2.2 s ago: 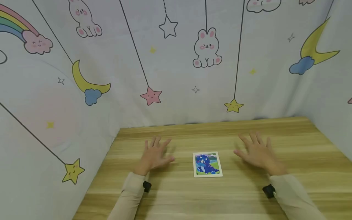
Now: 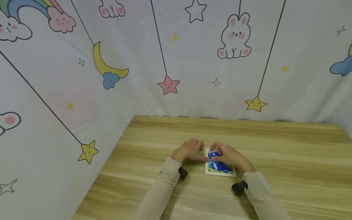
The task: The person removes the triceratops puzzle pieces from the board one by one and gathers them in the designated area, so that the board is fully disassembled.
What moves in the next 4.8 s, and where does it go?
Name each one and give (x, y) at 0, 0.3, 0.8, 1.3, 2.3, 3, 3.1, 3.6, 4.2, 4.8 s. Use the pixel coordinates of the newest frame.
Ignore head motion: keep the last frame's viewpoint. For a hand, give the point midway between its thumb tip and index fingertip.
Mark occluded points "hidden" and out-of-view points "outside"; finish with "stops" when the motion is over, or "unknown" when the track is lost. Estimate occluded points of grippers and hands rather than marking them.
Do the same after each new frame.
pink and blue corner puzzle piece: (212, 155) (212, 154) (212, 154) (211, 153) (227, 150) (245, 154) stops
right hand: (208, 154) (206, 153) (206, 153) (207, 152) (223, 146) (241, 150) (241, 151) (236, 148) (215, 153) (215, 154)

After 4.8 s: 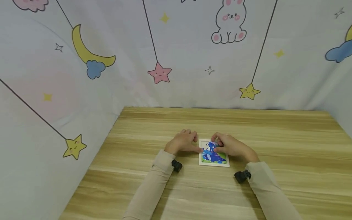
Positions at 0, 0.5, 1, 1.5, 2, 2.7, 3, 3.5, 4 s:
blue puzzle piece with white horn: (212, 145) (212, 145) (212, 145) (215, 144) (243, 138) (252, 144) stops
right hand: (209, 145) (209, 144) (209, 144) (213, 144) (241, 135) (248, 142) (249, 142) (239, 138) (214, 144)

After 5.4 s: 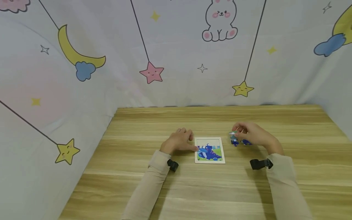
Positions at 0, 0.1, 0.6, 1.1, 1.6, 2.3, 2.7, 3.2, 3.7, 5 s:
green mountain corner puzzle piece: (233, 136) (239, 134) (259, 140) (260, 141) stops
light blue edge puzzle piece: (202, 150) (202, 150) (202, 150) (202, 150) (202, 150) (202, 150) (202, 150) (203, 148) (205, 148) (238, 152)
right hand: (230, 133) (235, 132) (254, 135) (256, 138) (250, 134) (208, 140) (200, 149) (200, 148) (203, 146) (234, 147)

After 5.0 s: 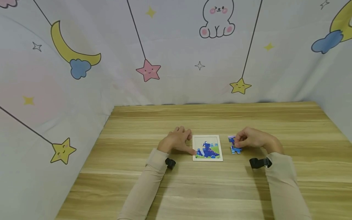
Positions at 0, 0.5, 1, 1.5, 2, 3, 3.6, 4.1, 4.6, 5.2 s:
dark blue puzzle piece: (207, 147) (207, 147) (207, 147) (207, 147) (207, 146) (213, 144) (243, 146) (250, 151) (249, 150) hidden
right hand: (232, 145) (231, 146) (216, 143) (204, 146) (204, 146) (212, 138) (237, 140) (242, 143) (241, 143) (220, 143)

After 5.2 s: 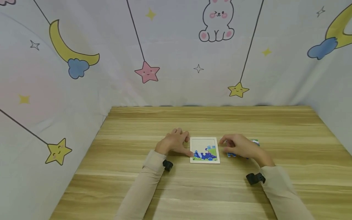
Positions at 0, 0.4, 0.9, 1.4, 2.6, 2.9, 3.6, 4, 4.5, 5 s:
green and light blue puzzle piece: (212, 150) (212, 150) (212, 149) (212, 150) (212, 149) (212, 149) (212, 151) (212, 149) (239, 141) (260, 153)
left hand: (186, 148) (187, 148) (187, 148) (187, 148) (187, 148) (187, 148) (200, 151) (200, 151) (200, 151) (192, 150)
right hand: (217, 146) (210, 151) (210, 149) (210, 148) (210, 146) (210, 147) (210, 149) (211, 146) (236, 139) (256, 150)

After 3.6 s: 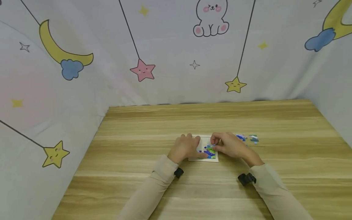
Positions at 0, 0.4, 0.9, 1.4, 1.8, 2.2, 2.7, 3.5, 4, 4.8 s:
green and light blue puzzle piece: (211, 149) (210, 146) (237, 137) (258, 149) stops
left hand: (199, 149) (199, 148) (198, 149) (190, 148) (183, 148) stops
right hand: (209, 146) (209, 143) (234, 135) (254, 146) (253, 146) (240, 143) (205, 147) (194, 153) (194, 153) (200, 151)

